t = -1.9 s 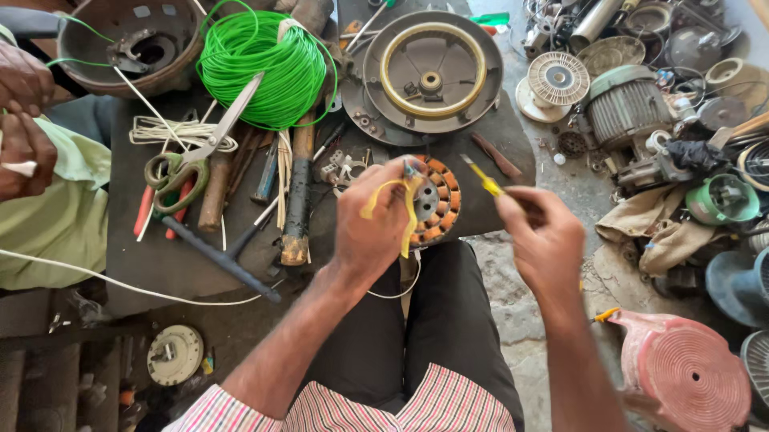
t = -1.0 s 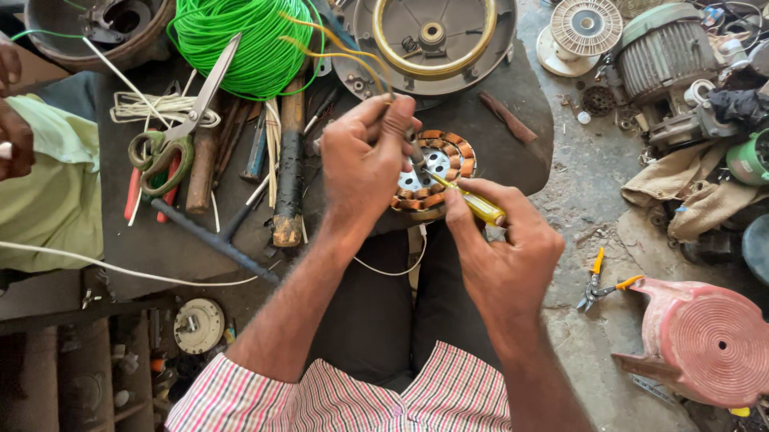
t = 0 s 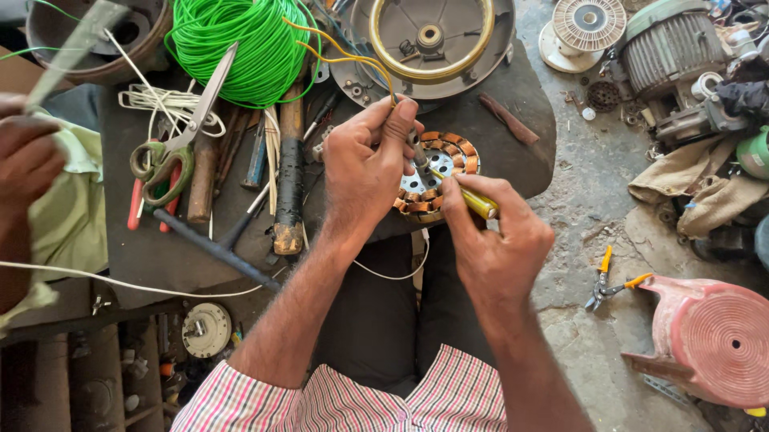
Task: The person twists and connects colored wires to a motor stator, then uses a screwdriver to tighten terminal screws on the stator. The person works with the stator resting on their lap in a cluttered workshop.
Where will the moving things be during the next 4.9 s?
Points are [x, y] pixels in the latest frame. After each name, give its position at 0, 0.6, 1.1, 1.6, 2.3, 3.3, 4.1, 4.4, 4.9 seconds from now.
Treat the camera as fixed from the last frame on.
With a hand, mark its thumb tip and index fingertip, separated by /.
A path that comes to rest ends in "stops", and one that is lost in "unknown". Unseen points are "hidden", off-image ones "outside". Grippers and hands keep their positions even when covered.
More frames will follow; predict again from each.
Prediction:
yellow-handled screwdriver: [466, 194] [483, 155] [476, 199] [468, 202] [456, 209] [469, 184] [469, 186] [471, 192] [461, 199]
left hand: [412, 105]/[419, 107] [423, 119]/[428, 118] [424, 154]/[429, 126] [399, 164]/[412, 134] [443, 127]/[435, 112] [431, 126]/[424, 108] [434, 125]/[425, 114] [436, 124]/[426, 112] [430, 130]/[421, 116]
right hand: [447, 182]/[459, 171] [471, 142]/[471, 150] [466, 189]/[462, 182] [453, 197]/[455, 195] [443, 198]/[454, 191] [450, 175]/[451, 176] [451, 177]/[450, 180] [454, 183]/[459, 179] [442, 188]/[451, 177]

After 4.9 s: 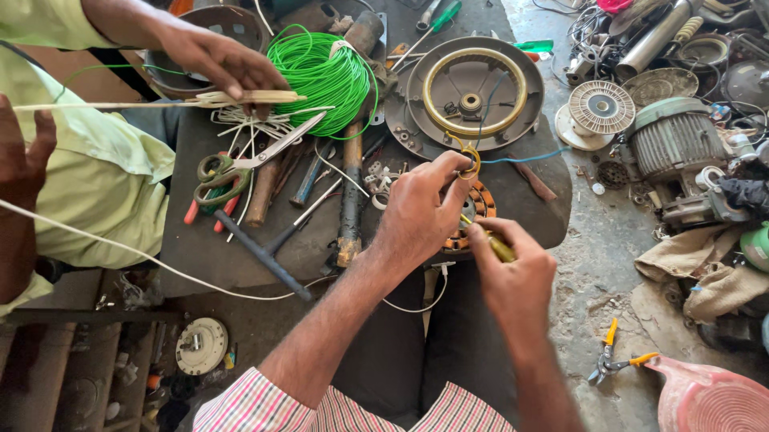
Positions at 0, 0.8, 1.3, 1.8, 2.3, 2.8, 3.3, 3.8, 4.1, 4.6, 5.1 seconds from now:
yellow-handled screwdriver: [490, 240] [504, 241] [514, 255] [498, 249] [498, 252] [504, 257] [487, 253] [497, 236] [503, 234] [442, 402] outside
left hand: [473, 177]/[466, 165] [474, 187]/[475, 172] [480, 180]/[473, 167] [478, 179]/[479, 166] [489, 185]/[487, 163] [478, 182]/[473, 180] [481, 176]/[474, 170] [478, 177]/[473, 173] [475, 177]/[472, 172] [471, 170]/[468, 162] [466, 164]/[458, 157]
right hand: [475, 228]/[482, 221] [490, 229]/[486, 231] [508, 246]/[508, 234] [495, 252]/[501, 239] [497, 254]/[500, 241] [494, 253]/[501, 241] [479, 241]/[489, 235] [486, 222]/[488, 222] [495, 219]/[491, 224] [504, 357]/[500, 331] outside

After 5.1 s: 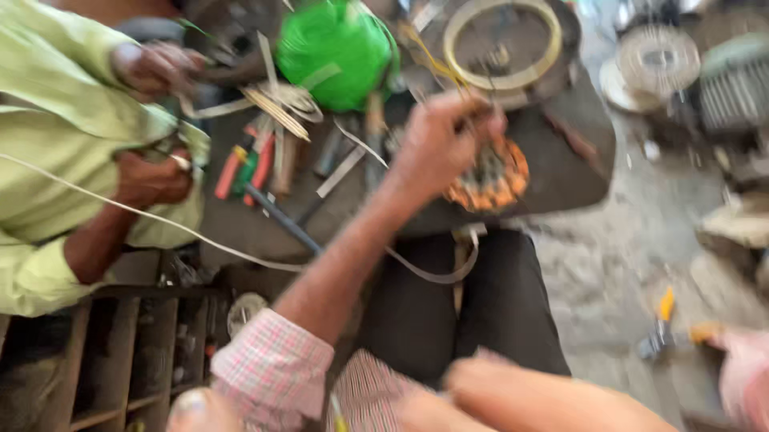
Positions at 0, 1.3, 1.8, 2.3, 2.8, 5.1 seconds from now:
copper-wound motor stator with lead wires: [485, 174] [537, 169] [538, 165] [531, 162] [517, 166] [480, 143]
yellow-handled screwdriver: [339, 418] [561, 217] [574, 176] [562, 156] [545, 151] hidden
left hand: [506, 117]/[497, 110] [515, 135]/[509, 132] [519, 137]/[516, 132] [518, 145]/[514, 139] [500, 130]/[504, 131] [486, 156]/[497, 140]
right hand: outside/[376, 407] [554, 204]/[564, 195] [575, 165]/[566, 167] [566, 135]/[553, 158] [541, 133]/[545, 148] [551, 206]/[547, 210]

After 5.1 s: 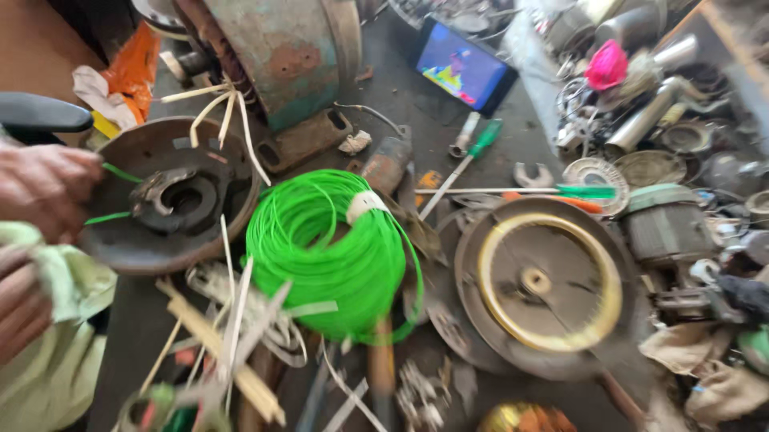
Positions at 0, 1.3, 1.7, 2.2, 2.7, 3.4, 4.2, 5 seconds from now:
copper-wound motor stator with lead wires: [526, 421] outside outside outside outside outside outside outside
right hand: [559, 404]/[552, 404] outside outside outside outside outside outside outside

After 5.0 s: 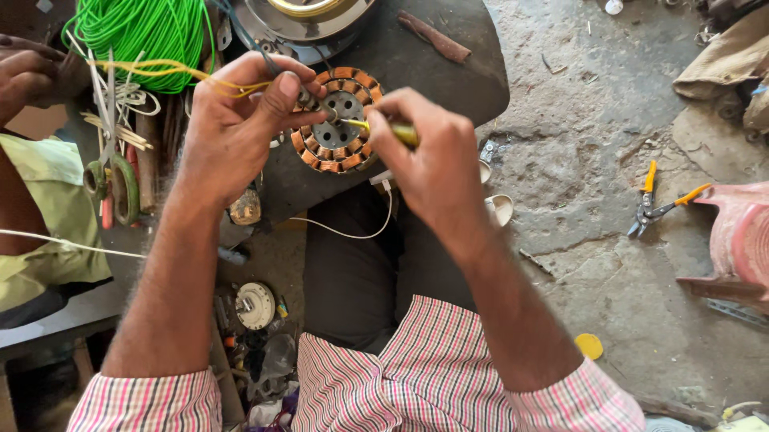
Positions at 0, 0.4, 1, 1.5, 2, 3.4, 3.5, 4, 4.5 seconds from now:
copper-wound motor stator with lead wires: [336, 120] [334, 124] [320, 120] [317, 119] [324, 127] [321, 128] [322, 130] [321, 127] [314, 127]
yellow-handled screwdriver: [384, 130] [378, 134] [380, 118] [387, 100] [379, 149] [380, 132] [376, 136] [359, 153] [376, 124]
right hand: [373, 116]/[377, 110] [366, 120]/[371, 113] [371, 99]/[369, 111] [386, 80]/[380, 97] [362, 138]/[369, 129] [366, 113]/[368, 121] [361, 121]/[369, 121] [347, 136]/[354, 128] [366, 109]/[364, 119]

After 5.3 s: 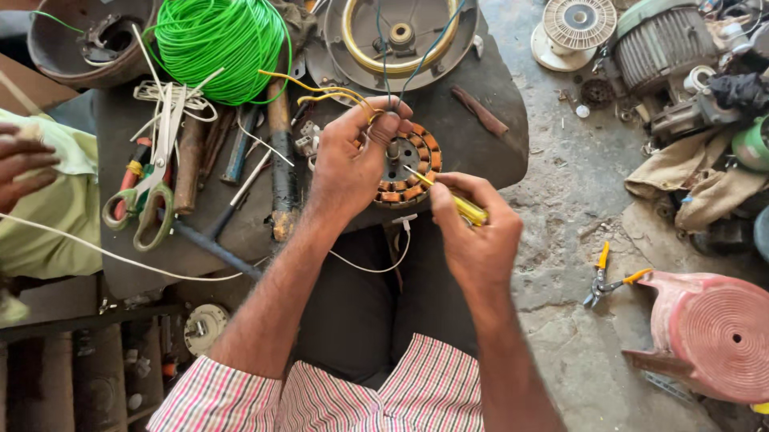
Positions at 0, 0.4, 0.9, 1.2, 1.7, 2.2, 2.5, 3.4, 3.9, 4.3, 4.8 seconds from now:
copper-wound motor stator with lead wires: [400, 163] [402, 162] [395, 167] [396, 166] [397, 169] [395, 169] [394, 167] [396, 181] [394, 176] [399, 182] [399, 179]
yellow-handled screwdriver: [449, 198] [431, 190] [440, 179] [439, 179] [439, 183] [442, 181] [443, 173] [430, 171] [416, 171] [420, 168] [420, 164]
left hand: [397, 115]/[405, 112] [397, 114]/[404, 112] [383, 119]/[395, 115] [384, 119]/[396, 115] [386, 120]/[396, 118] [385, 119]/[396, 118] [383, 120]/[393, 117] [395, 139]/[402, 130] [386, 147]/[401, 127] [396, 148]/[409, 130] [394, 145]/[407, 128]
right hand: [439, 186]/[442, 175] [418, 175]/[425, 165] [428, 159]/[422, 163] [429, 161]/[423, 165] [427, 164]/[423, 167] [434, 163]/[427, 169] [436, 157]/[431, 164] [411, 178]/[421, 172] [413, 184]/[430, 173] [419, 174]/[426, 166] [422, 171]/[427, 162]

